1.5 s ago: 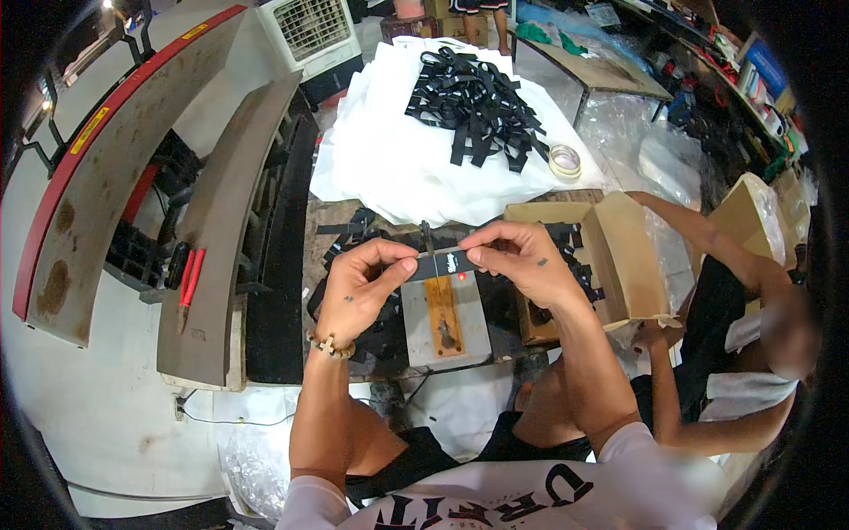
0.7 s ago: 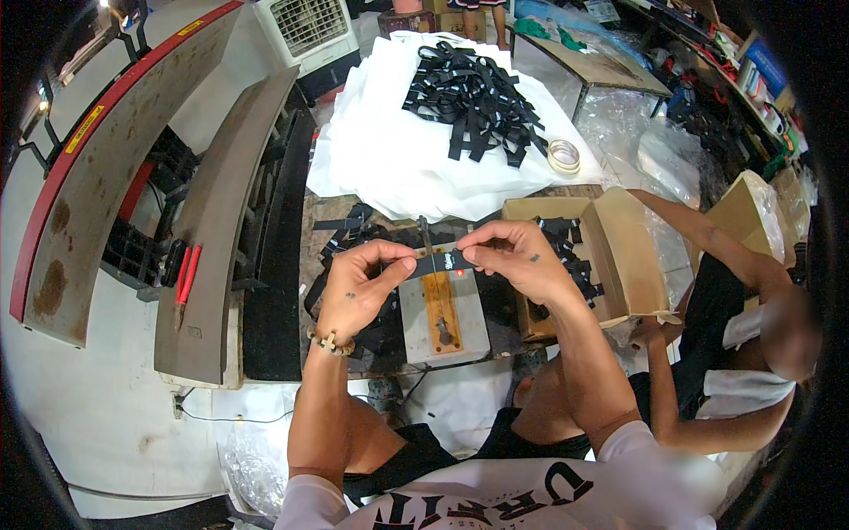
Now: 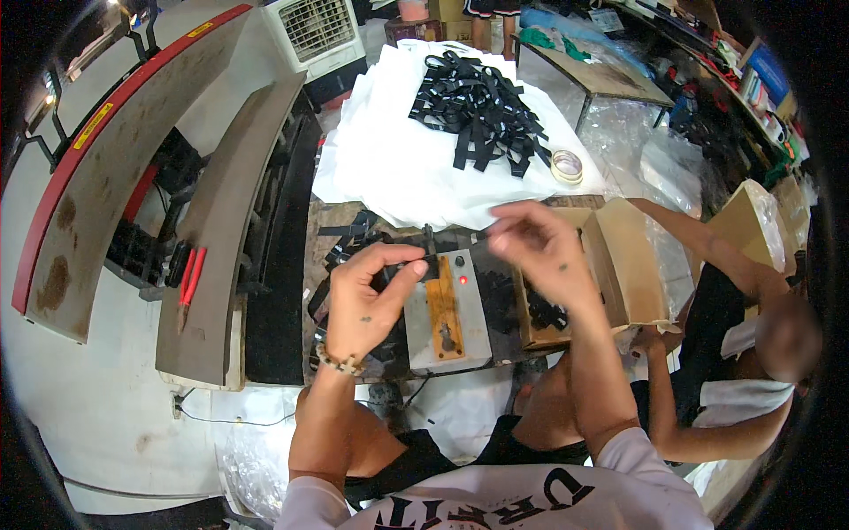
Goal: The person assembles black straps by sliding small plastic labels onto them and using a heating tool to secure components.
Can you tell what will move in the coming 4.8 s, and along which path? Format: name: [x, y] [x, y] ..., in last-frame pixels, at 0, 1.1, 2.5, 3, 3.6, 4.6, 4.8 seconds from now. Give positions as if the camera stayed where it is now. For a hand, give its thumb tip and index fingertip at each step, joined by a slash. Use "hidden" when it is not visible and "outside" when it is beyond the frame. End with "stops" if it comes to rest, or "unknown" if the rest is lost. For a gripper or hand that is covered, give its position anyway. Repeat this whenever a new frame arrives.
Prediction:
black printed ribbon strip: hidden hidden [362, 222] [337, 227] [259, 269] [431, 267] [434, 269]
left hand: [417, 265]/[414, 254] [410, 267]/[411, 262] [369, 237]/[361, 237] [310, 222]/[313, 212] [240, 284]/[235, 265] [419, 267]/[422, 253] [425, 270]/[427, 258]

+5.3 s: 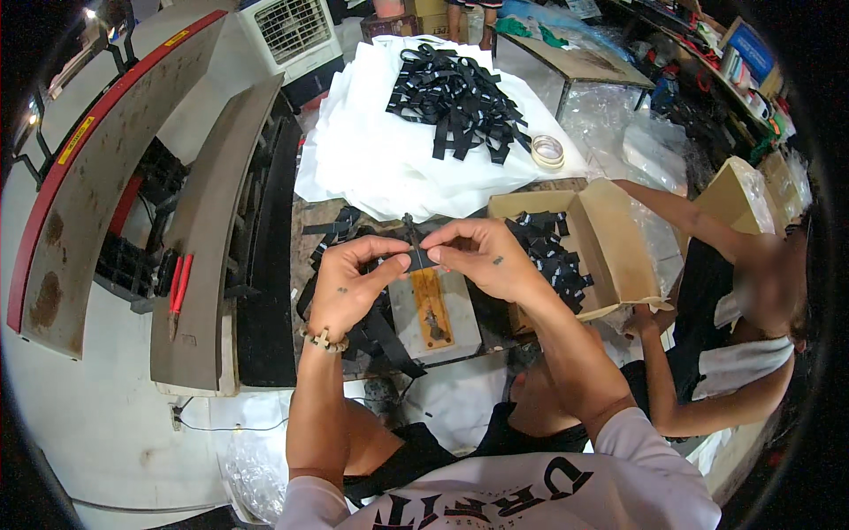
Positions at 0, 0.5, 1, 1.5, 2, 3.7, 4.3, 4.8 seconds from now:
black printed ribbon strip: [415, 258] [416, 260] [395, 259] [364, 258] [402, 267] [402, 265] [381, 261] [411, 262]
left hand: [406, 259]/[407, 247] [407, 262]/[409, 251] [391, 259]/[391, 247] [357, 254]/[357, 239] [388, 270]/[388, 254] [395, 263]/[395, 256] [369, 259]/[367, 245] [394, 265]/[392, 250]
right hand: [435, 253]/[427, 249] [436, 255]/[428, 251] [511, 235]/[508, 231] [470, 212]/[470, 197] [446, 258]/[436, 236] [452, 252]/[444, 247] [449, 227]/[446, 202] [450, 250]/[440, 247]

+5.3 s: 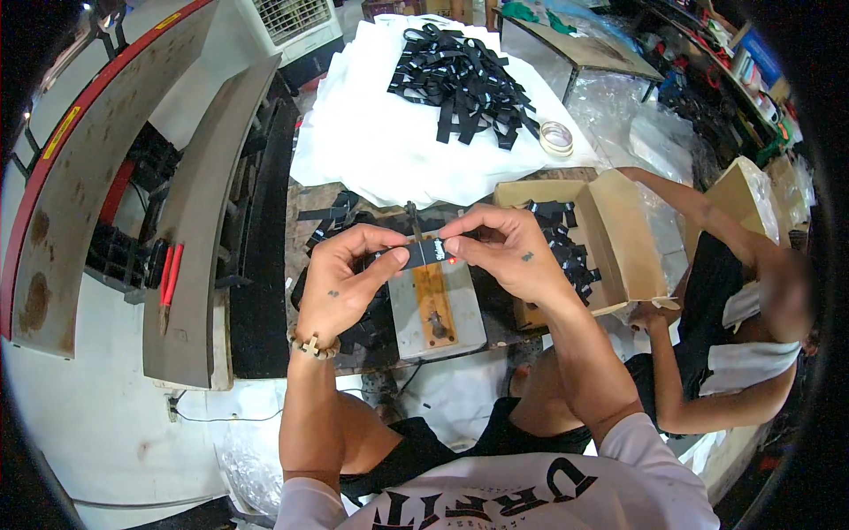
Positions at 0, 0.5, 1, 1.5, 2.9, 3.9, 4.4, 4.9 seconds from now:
black printed ribbon strip: [417, 254] [418, 255] [411, 256] [328, 231] [417, 256] [387, 250] [418, 251] [422, 248]
small black label piece: hidden hidden [445, 247] [532, 210] hidden hidden hidden hidden
left hand: [403, 253]/[404, 244] [405, 256]/[406, 245] [404, 253]/[405, 246] [314, 232]/[318, 223] [399, 258]/[403, 247] [375, 253]/[376, 241] [404, 260]/[399, 239] [403, 253]/[405, 239]
right hand: [451, 242]/[444, 237] [451, 245]/[443, 236] [461, 239]/[454, 235] [528, 210]/[532, 195] [455, 244]/[445, 237] [510, 231]/[501, 218] [449, 253]/[441, 220] [446, 245]/[439, 234]

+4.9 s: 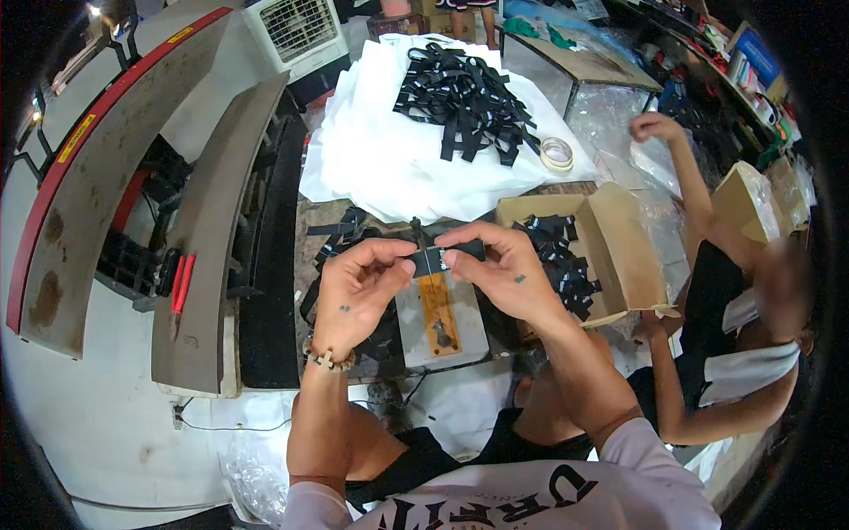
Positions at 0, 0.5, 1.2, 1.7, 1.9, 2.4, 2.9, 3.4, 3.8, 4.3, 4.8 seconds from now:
black printed ribbon strip: [324, 229] [324, 229] [324, 229] [324, 229] [324, 229] [355, 217] [299, 200] [221, 231] [234, 240] [358, 236] [421, 257]
left hand: [409, 266]/[411, 252] [411, 272]/[414, 257] [414, 271]/[417, 260] [348, 290]/[349, 285] [324, 257]/[316, 253] [356, 223]/[345, 219] [292, 197]/[296, 193] [213, 222]/[217, 215] [272, 224]/[275, 210] [353, 235]/[360, 221] [403, 259]/[405, 243]
right hand: [450, 258]/[443, 247] [448, 257]/[440, 250] [447, 261]/[440, 255] [533, 246]/[529, 235] [535, 267]/[531, 254] [502, 232]/[502, 224] [486, 197]/[484, 191] [273, 220]/[268, 196] [263, 227]/[281, 232] [388, 221]/[386, 221] [439, 251]/[435, 241]

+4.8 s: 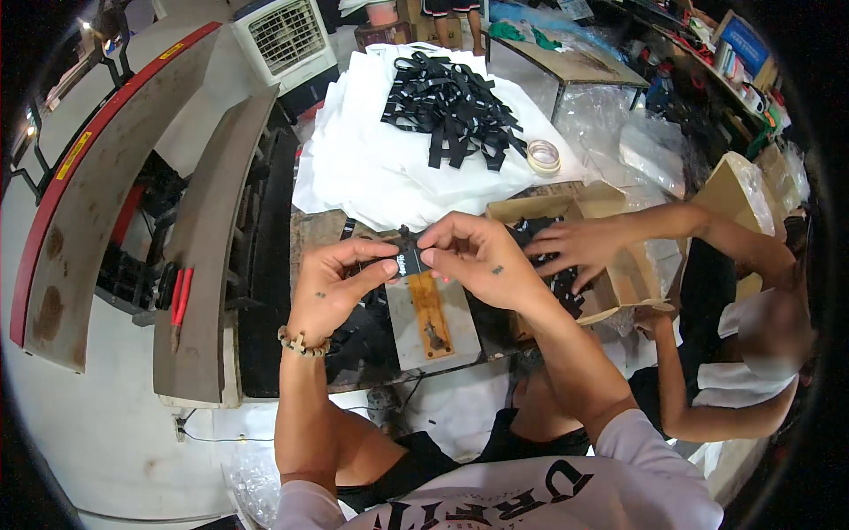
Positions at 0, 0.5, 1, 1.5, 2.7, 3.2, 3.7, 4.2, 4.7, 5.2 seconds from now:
black printed ribbon strip: [407, 262] [410, 267] [410, 268] [410, 269] [414, 263] [415, 267] [415, 269] [391, 268] [416, 267] [424, 249]
right hand: [427, 257]/[423, 247] [428, 262]/[424, 258] [426, 262]/[422, 259] [428, 265]/[424, 261] [451, 254]/[438, 250] [450, 259]/[437, 254] [450, 261]/[437, 257] [485, 242]/[474, 237] [453, 245]/[447, 218] [453, 243]/[445, 228]

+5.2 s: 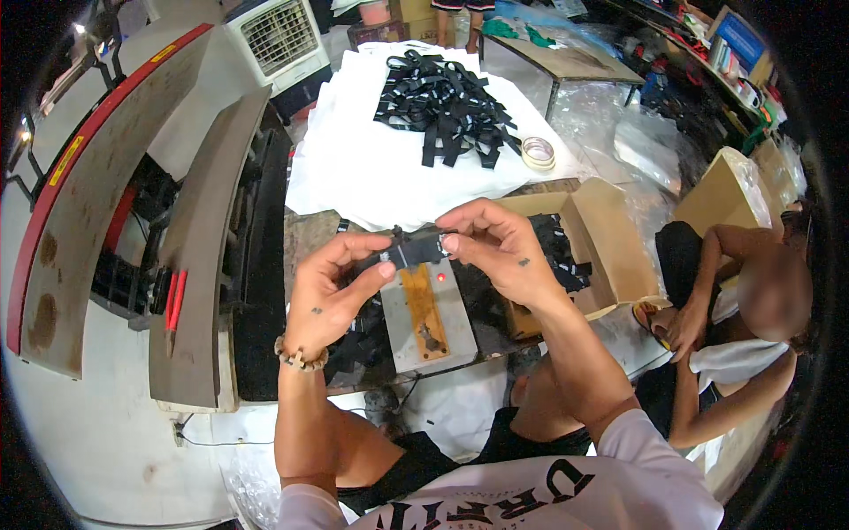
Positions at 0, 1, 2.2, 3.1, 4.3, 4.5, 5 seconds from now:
black printed ribbon strip: [415, 250] [378, 251] [348, 285] [355, 284] [316, 251] [314, 252] [358, 278]
left hand: [390, 268]/[389, 248] [349, 258]/[339, 247] [362, 284]/[320, 284] [348, 281]/[332, 264] [306, 255]/[305, 241] [303, 256]/[301, 241] [346, 280]/[339, 260]
right hand: [446, 243]/[437, 228] [389, 233]/[379, 217] [378, 294]/[368, 274] [372, 284]/[366, 267] [400, 253]/[390, 229] [402, 254]/[395, 231] [377, 275]/[368, 254]

